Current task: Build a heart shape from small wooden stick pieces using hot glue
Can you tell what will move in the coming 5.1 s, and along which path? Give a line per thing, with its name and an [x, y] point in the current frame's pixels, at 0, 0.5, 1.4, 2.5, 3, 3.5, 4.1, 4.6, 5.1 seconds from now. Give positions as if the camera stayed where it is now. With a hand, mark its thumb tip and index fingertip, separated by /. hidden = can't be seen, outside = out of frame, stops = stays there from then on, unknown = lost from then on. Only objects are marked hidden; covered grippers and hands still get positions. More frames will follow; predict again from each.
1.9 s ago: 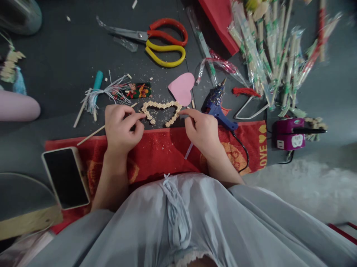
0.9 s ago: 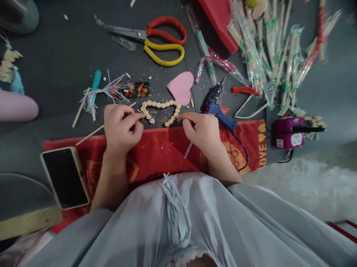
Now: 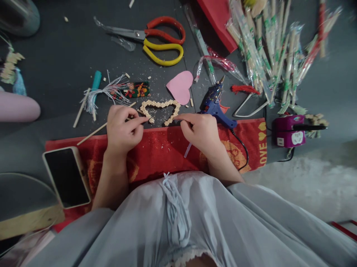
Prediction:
right hand: [184, 122]/[173, 120] [183, 122]/[173, 121] [156, 121]/[158, 120] [189, 122]/[177, 116] [187, 125]/[175, 121] [187, 124]/[175, 121] [186, 125]/[174, 121] [186, 125]/[174, 121] [180, 127]/[176, 127]

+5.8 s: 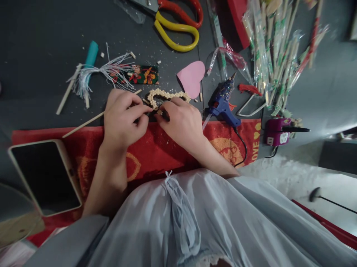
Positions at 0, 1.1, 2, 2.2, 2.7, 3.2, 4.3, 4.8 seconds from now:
left hand: [142, 109]/[152, 110] [147, 110]/[152, 109] [150, 114]/[155, 115] [151, 114]/[154, 116] [151, 114]/[154, 117] [150, 115]/[154, 118] [155, 117]/[157, 116] [151, 119]/[156, 122]

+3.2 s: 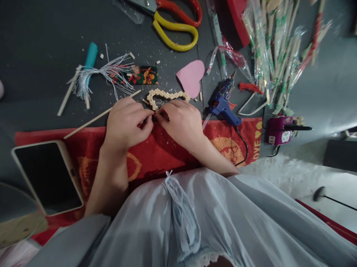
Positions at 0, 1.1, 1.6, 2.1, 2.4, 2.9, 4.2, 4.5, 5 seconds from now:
small wooden stick piece: [156, 111] [157, 114] [160, 118] [159, 116] [160, 116] [161, 116] [160, 113] [149, 111] [155, 119]
left hand: [150, 116]/[154, 119] [155, 118]/[156, 116] [150, 120]/[155, 122] [157, 118]/[159, 117] [158, 118]/[160, 115] [162, 121]/[163, 116] [161, 117]/[161, 112] [150, 113]/[149, 112] [152, 122]/[153, 123]
right hand: [159, 112]/[162, 116] [159, 111]/[159, 112] [162, 119]/[164, 120] [162, 118]/[158, 116] [161, 118]/[158, 115] [161, 119]/[160, 118] [165, 116]/[157, 110] [168, 114]/[164, 113] [197, 116]/[195, 117]

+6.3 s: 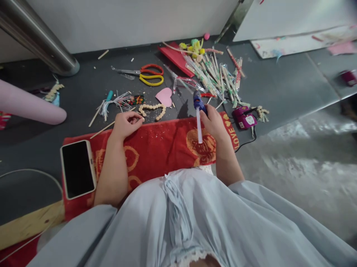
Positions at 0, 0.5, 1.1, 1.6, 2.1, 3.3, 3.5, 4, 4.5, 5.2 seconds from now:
blue hot glue gun: [199, 102] [203, 104] [207, 103] [247, 106] [193, 124] [161, 129] stops
small wooden stick piece: [143, 119] [162, 113] hidden hidden [153, 86] [138, 111] stops
chopsticks in clear and green wrapper: [178, 79] [178, 79] [180, 86] stops
left hand: [143, 120]/[142, 121] [162, 116]/[161, 116] [184, 98]/[185, 100] [187, 93]/[188, 94] [155, 86]/[151, 86] [136, 111]/[137, 110] [137, 111]/[137, 111] [137, 112]/[138, 112] stops
right hand: [199, 110]/[198, 109] [204, 111]/[204, 109] [206, 111]/[206, 108] [233, 117]/[232, 120] [190, 131]/[187, 128] [163, 133]/[166, 128] stops

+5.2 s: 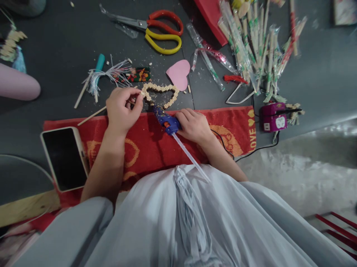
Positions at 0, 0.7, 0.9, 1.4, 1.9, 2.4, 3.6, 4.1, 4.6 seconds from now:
blue hot glue gun: [168, 122] [178, 124] [193, 121] [213, 111] stops
small wooden stick piece: [142, 93] [140, 93] [140, 92] [148, 110] [153, 112] [153, 108] [152, 103] stops
left hand: [142, 97]/[141, 94] [140, 95]/[139, 92] [139, 92]/[140, 91] [147, 111]/[146, 111] [154, 113]/[151, 116] [152, 109]/[153, 113] [149, 102]/[148, 100] [149, 100]/[149, 93] [148, 100]/[148, 95]
right hand: [169, 125]/[174, 119] [179, 127]/[180, 122] [193, 125]/[191, 116] [216, 122]/[220, 111] [161, 116]/[163, 114] [156, 109]/[155, 109] [152, 104]/[154, 105] [154, 102]/[156, 107] [153, 103]/[155, 108]

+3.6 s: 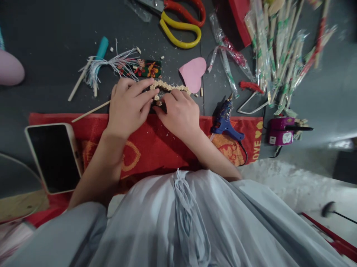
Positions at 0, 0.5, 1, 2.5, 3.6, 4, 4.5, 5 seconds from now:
left hand: [157, 103]/[156, 100] [157, 101]/[157, 92] stops

